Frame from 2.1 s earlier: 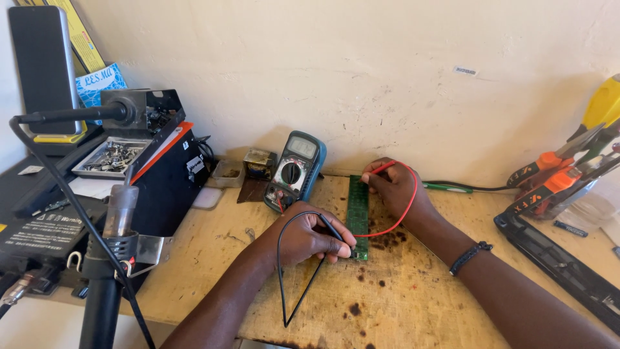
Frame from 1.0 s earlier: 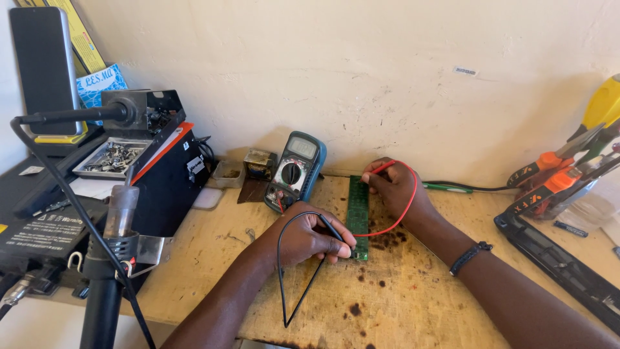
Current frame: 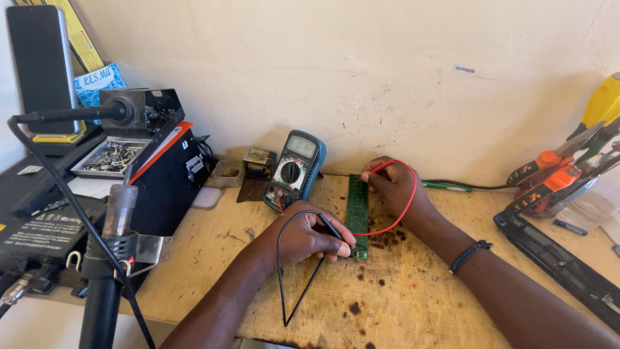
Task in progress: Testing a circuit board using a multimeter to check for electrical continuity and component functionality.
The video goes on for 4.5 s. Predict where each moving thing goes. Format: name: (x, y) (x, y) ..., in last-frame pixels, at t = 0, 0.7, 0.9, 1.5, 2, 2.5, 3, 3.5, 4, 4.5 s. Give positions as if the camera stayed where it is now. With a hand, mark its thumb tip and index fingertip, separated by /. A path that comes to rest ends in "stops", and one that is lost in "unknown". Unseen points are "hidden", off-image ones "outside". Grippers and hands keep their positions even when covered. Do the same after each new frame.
red multimeter probe with lead: (381, 167) (381, 167) (381, 167) (380, 167) (380, 166) (381, 167) (381, 167) (391, 157) (389, 156) (385, 154)
black multimeter probe with lead: (331, 228) (331, 227) (331, 227) (331, 228) (329, 208) (334, 204) (349, 199) (340, 203) stops
left hand: (349, 250)/(352, 241) (349, 249)/(352, 240) (349, 249)/(352, 241) (348, 248)/(351, 240) (342, 214)/(346, 221) (348, 215)/(354, 224) (357, 205)/(357, 230) (353, 210)/(355, 235) (349, 205)/(354, 230) (352, 215)/(351, 228)
right hand: (362, 174)/(360, 172) (363, 174)/(361, 172) (362, 173)/(361, 171) (362, 174)/(361, 172) (362, 173)/(361, 172) (362, 173)/(361, 171) (361, 173)/(361, 172) (379, 164)/(375, 173) (375, 162)/(375, 173) (368, 166)/(375, 173)

